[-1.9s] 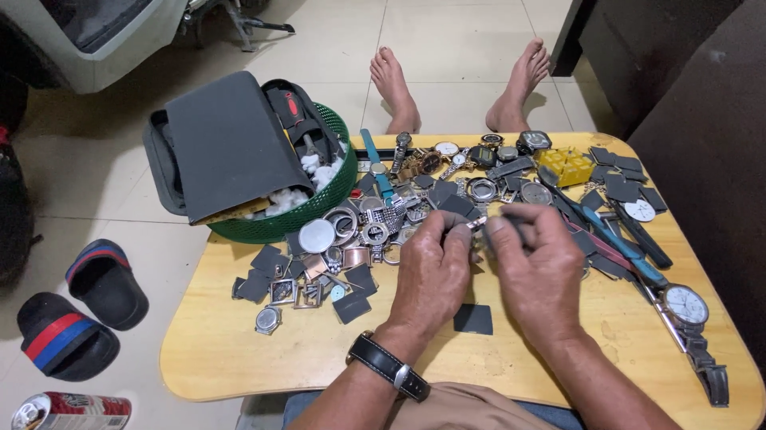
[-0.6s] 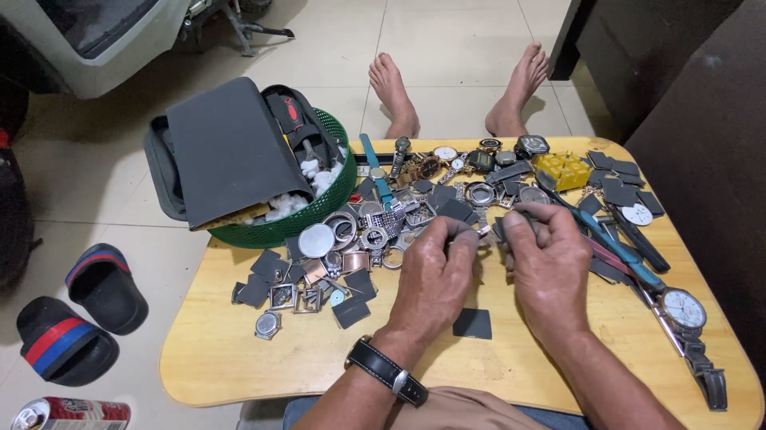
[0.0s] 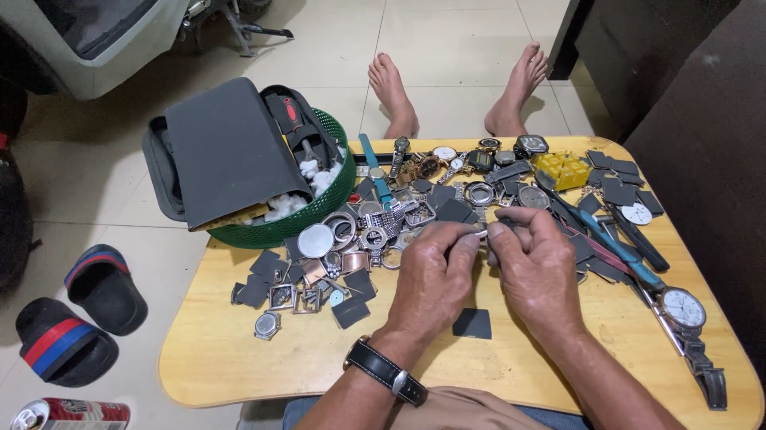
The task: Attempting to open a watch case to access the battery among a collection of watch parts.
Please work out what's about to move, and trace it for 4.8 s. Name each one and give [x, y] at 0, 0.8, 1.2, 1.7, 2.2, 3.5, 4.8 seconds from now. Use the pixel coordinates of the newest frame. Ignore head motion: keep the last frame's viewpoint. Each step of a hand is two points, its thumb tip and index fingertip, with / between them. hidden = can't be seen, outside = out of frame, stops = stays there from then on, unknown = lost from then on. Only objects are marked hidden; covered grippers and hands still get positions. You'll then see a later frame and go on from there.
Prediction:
small folded gray sandpaper piece: [505, 227] [485, 229] [481, 239] [482, 227] [480, 235] [478, 236] [485, 227]
right hand: [500, 227]/[502, 213] [496, 221]/[498, 209] [492, 224]/[487, 213] [491, 223]/[491, 214] [489, 231]/[483, 222] [490, 225]/[483, 218] [495, 226]/[488, 214]

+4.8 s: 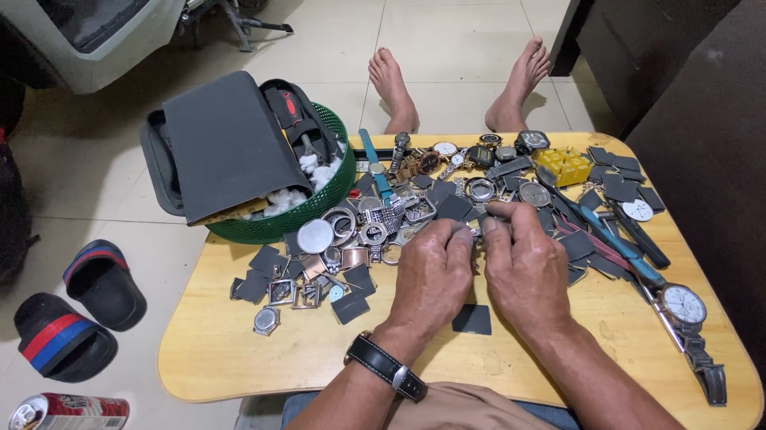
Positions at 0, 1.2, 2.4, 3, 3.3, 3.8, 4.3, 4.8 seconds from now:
right hand: [496, 220]/[489, 208] [502, 217]/[508, 197] [487, 223]/[487, 211] [500, 214]/[497, 201] [494, 216]/[489, 202] [496, 220]/[486, 203] stops

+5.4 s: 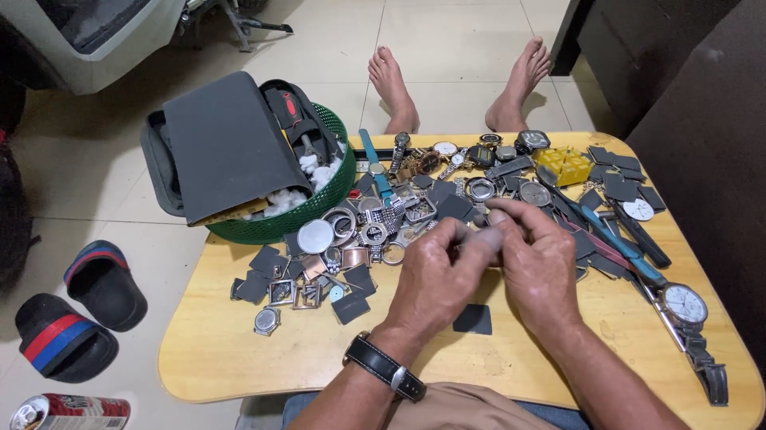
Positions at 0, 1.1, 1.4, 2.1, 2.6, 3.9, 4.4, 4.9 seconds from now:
small folded gray sandpaper piece: hidden [487, 221] [499, 220] [487, 223] hidden [503, 228] stops
left hand: [489, 239]/[482, 254] [472, 230]/[488, 244] [470, 234]/[485, 247] [469, 232]/[481, 242] [463, 229]/[480, 242] [455, 227]/[471, 236] stops
right hand: [497, 218]/[489, 202] [491, 220]/[487, 207] [509, 212]/[506, 199] [491, 221]/[491, 210] [480, 220]/[479, 211] [487, 225]/[494, 214] [485, 229]/[488, 218] [506, 221]/[507, 207]

